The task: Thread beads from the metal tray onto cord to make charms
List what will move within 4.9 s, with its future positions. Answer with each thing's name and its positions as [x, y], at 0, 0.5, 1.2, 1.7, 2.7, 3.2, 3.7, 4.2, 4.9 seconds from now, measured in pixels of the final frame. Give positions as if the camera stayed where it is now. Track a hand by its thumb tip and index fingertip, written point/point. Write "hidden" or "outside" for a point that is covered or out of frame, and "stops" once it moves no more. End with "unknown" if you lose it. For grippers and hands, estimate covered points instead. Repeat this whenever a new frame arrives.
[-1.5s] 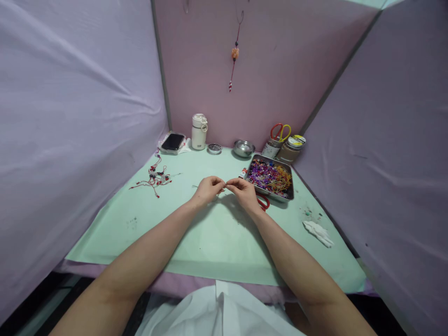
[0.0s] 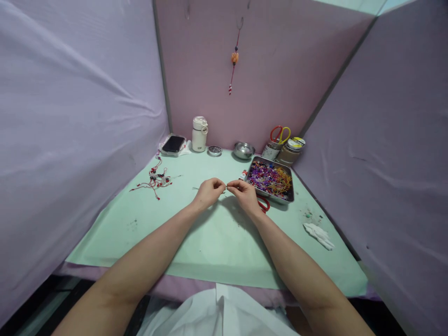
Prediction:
left hand: [224, 187]/[226, 189] [225, 187]/[225, 190] [225, 188]/[225, 190] [226, 186]/[224, 184] [222, 186]/[221, 181] [221, 185]/[220, 180] [220, 186]/[221, 181] [221, 186]/[221, 183] [224, 186]/[223, 186]
right hand: [228, 187]/[228, 187] [228, 188]/[228, 187] [228, 188]/[227, 188] [228, 187]/[227, 187] [229, 192]/[226, 193] [230, 195]/[228, 196] [230, 187]/[226, 187] [232, 184]/[230, 186] [229, 186]/[229, 189]

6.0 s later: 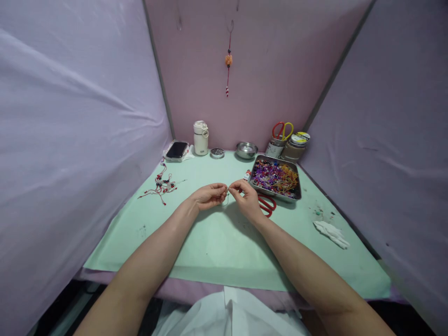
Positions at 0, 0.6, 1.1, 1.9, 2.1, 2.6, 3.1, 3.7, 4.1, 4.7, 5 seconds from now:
left hand: [227, 188]/[226, 188] [229, 187]/[229, 186] [231, 185]/[230, 187] [227, 188]/[229, 189] [228, 187]/[229, 188] [224, 177]/[223, 179] [228, 182]/[228, 183] [227, 196]/[228, 198] [229, 194]/[230, 195] stops
right hand: [231, 188]/[231, 192] [234, 185]/[234, 187] [234, 185]/[235, 186] [233, 188]/[231, 187] [231, 189]/[230, 190] [229, 191]/[226, 190] [231, 186]/[231, 189] [237, 181]/[237, 183] [233, 187]/[233, 189] stops

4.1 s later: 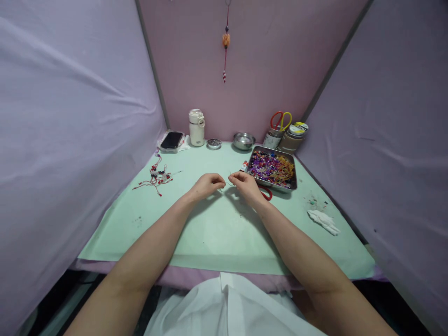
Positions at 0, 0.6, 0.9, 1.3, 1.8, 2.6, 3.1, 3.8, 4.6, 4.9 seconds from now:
right hand: [229, 177]/[230, 180] [229, 177]/[229, 180] [227, 180]/[228, 181] [226, 179]/[228, 179] [226, 178]/[227, 180] [226, 178]/[227, 182] [230, 181]/[220, 179] [228, 182]/[226, 183] stops

